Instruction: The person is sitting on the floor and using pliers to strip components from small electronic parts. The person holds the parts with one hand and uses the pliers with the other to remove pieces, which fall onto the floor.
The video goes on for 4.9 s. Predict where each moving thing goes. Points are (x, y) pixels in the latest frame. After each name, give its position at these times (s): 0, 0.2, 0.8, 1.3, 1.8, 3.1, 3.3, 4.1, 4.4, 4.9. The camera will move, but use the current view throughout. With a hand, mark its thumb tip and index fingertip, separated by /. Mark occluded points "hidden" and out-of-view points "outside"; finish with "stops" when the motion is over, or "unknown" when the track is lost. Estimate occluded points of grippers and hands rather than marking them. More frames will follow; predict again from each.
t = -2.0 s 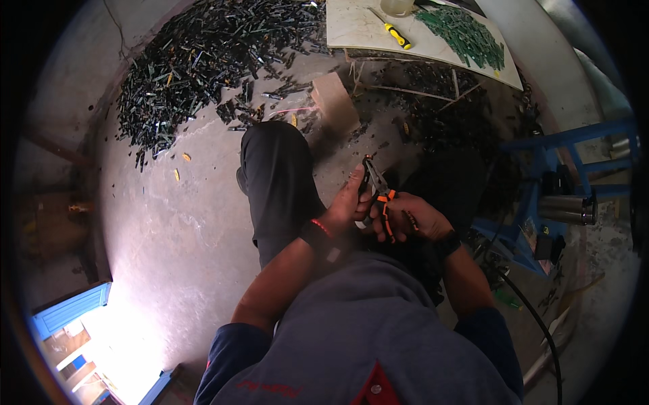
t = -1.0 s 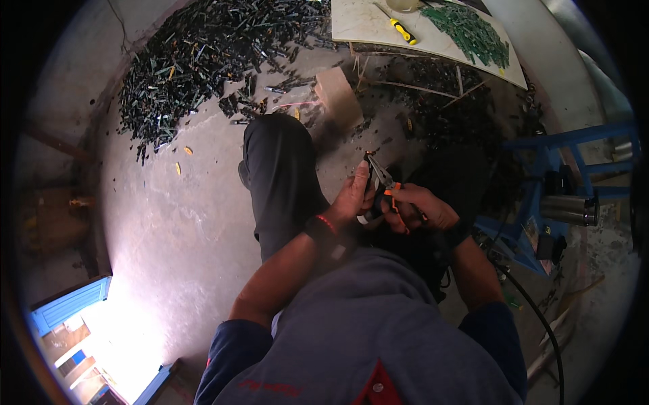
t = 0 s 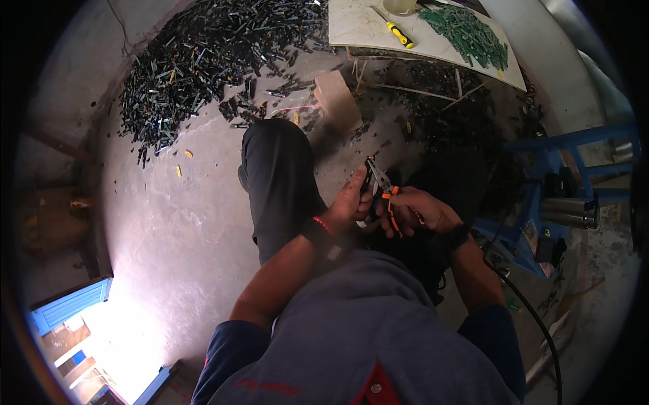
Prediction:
right hand: (392, 196)/(383, 215) (394, 197)/(385, 217) (396, 197)/(384, 218) (395, 196)/(386, 217) (395, 201)/(386, 217) (389, 193)/(409, 221) (389, 191)/(407, 222) (375, 198)/(381, 210) (383, 200)/(379, 213) (387, 202)/(380, 216)

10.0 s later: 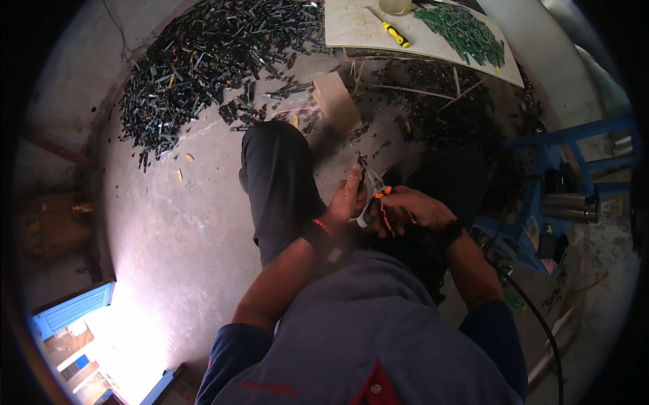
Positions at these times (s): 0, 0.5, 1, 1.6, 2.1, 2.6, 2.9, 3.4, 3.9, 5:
orange and black needle-nose pliers: (381, 190) (385, 190) (382, 189) (383, 190) (388, 193) (385, 183) (384, 180) (381, 180) (383, 183) (393, 182)
right hand: (383, 199)/(378, 216) (385, 196)/(379, 217) (380, 197)/(381, 216) (385, 207)/(376, 207) (388, 212)/(382, 208) (391, 199)/(394, 187) (393, 195)/(395, 183) (393, 191)/(395, 181) (390, 196)/(390, 191) (397, 198)/(397, 187)

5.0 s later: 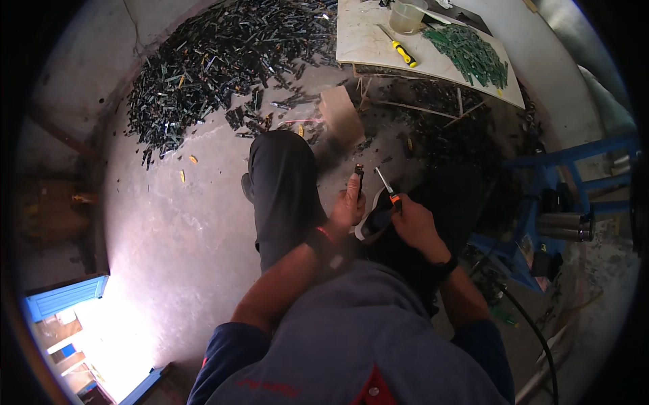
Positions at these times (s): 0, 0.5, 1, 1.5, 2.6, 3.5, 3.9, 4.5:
orange and black needle-nose pliers: (393, 197) (388, 193) (387, 194) (386, 194) (387, 193) (378, 194) (394, 193) (385, 205)
left hand: (354, 174)/(352, 205) (354, 174)/(352, 205) (356, 175)/(354, 204) (356, 175)/(353, 204) (360, 180)/(355, 209) (369, 189)/(363, 214) (357, 178)/(356, 208) (356, 176)/(355, 208)
right hand: (396, 213)/(397, 202) (396, 207)/(398, 195) (394, 205)/(397, 193) (394, 206)/(398, 193) (395, 202)/(398, 196) (386, 207)/(389, 201) (396, 207)/(384, 208) (392, 222)/(377, 227)

